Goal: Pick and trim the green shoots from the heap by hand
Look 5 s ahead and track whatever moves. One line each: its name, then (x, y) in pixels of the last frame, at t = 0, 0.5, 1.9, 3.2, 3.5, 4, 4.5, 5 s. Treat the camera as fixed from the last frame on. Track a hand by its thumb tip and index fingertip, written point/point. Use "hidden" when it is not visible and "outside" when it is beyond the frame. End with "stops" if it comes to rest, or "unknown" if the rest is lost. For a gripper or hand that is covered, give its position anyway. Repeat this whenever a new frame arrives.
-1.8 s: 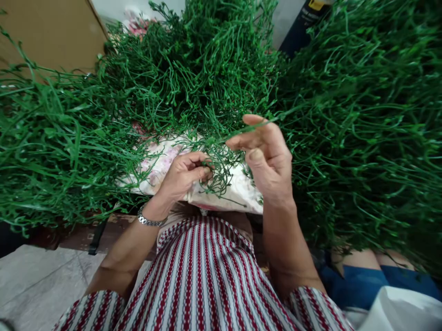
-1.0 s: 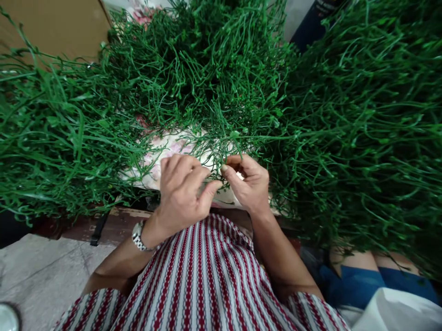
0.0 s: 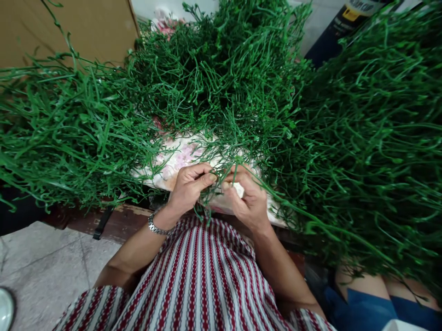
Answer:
branching green shoot with buds: (218, 178) (214, 173) (213, 185) (218, 165) (217, 175) (217, 180) stops
left hand: (217, 174)/(208, 184) (216, 184)/(215, 176) (214, 181)/(207, 185) (216, 170)/(215, 174) (212, 173)/(210, 178) (217, 175)/(215, 180) (216, 180)/(217, 185) (214, 178)/(219, 184)
right hand: (228, 183)/(226, 182) (225, 186)/(224, 181) (215, 186)/(210, 184) (222, 176)/(220, 166) (222, 178)/(224, 175) (219, 184)/(218, 174) (221, 183)/(222, 183) (220, 183)/(223, 189)

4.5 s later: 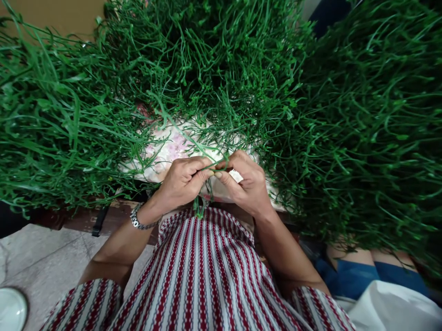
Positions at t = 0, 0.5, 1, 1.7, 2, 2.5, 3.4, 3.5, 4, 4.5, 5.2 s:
branching green shoot with buds: (211, 169) (211, 169) (180, 176) (209, 181) (210, 186) (212, 184) (209, 188) (209, 187) (208, 182) (210, 185) (211, 180)
left hand: (212, 170)/(214, 175) (210, 168)/(216, 173) (202, 189)/(204, 195) (218, 169)/(213, 171) (216, 163)/(213, 166) (216, 165)/(211, 163) (220, 161)/(212, 168) (220, 162)/(212, 170) (213, 157)/(210, 164) (223, 168)/(212, 176) (217, 166)/(223, 162)
right hand: (217, 173)/(219, 173) (217, 173)/(220, 179) (244, 203)/(243, 216) (210, 178)/(217, 185) (216, 177)/(213, 185) (214, 174)/(220, 183) (215, 179)/(220, 188) (216, 179)/(223, 189) (214, 174)/(219, 184) (214, 182)/(217, 186) (229, 161)/(225, 165)

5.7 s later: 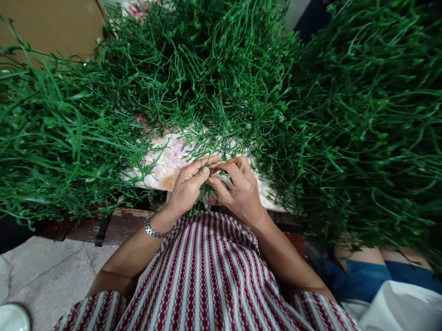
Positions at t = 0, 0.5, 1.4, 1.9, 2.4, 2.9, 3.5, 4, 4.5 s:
branching green shoot with buds: (207, 187) (209, 183) (206, 192) (200, 192) (200, 184) (205, 184) (220, 179) (217, 183) (220, 183)
left hand: (212, 167)/(221, 160) (214, 173)/(221, 166) (211, 173)/(206, 181) (209, 163)/(203, 171) (194, 163)/(197, 171) (182, 158)/(188, 177) (214, 211)/(231, 208) (209, 179)/(214, 184) (211, 182)/(215, 185)
right hand: (212, 177)/(214, 168) (210, 178)/(209, 174) (207, 193)/(208, 200) (205, 209)/(210, 216) (232, 173)/(228, 173) (213, 186)/(208, 177) (229, 176)/(227, 178) (238, 177)/(233, 166) (217, 187)/(213, 178)

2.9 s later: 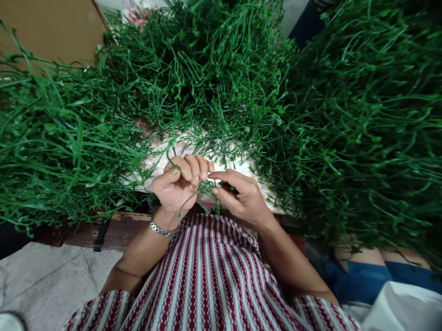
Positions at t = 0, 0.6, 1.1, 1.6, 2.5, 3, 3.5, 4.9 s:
branching green shoot with buds: (205, 188) (219, 182) (216, 187) (220, 186) (216, 231) (219, 189) (220, 191) (220, 186)
left hand: (182, 163)/(187, 182) (214, 216)/(231, 213) (209, 183)/(214, 188) (211, 186)/(215, 188) (205, 224)/(198, 239) (212, 182)/(217, 181) (211, 187)/(218, 186) (211, 186)/(211, 189)
right hand: (213, 189)/(208, 180) (229, 179)/(227, 181) (238, 181)/(232, 170) (217, 190)/(213, 182) (223, 225)/(231, 234) (220, 179)/(218, 183) (216, 193)/(220, 198) (223, 182)/(220, 186)

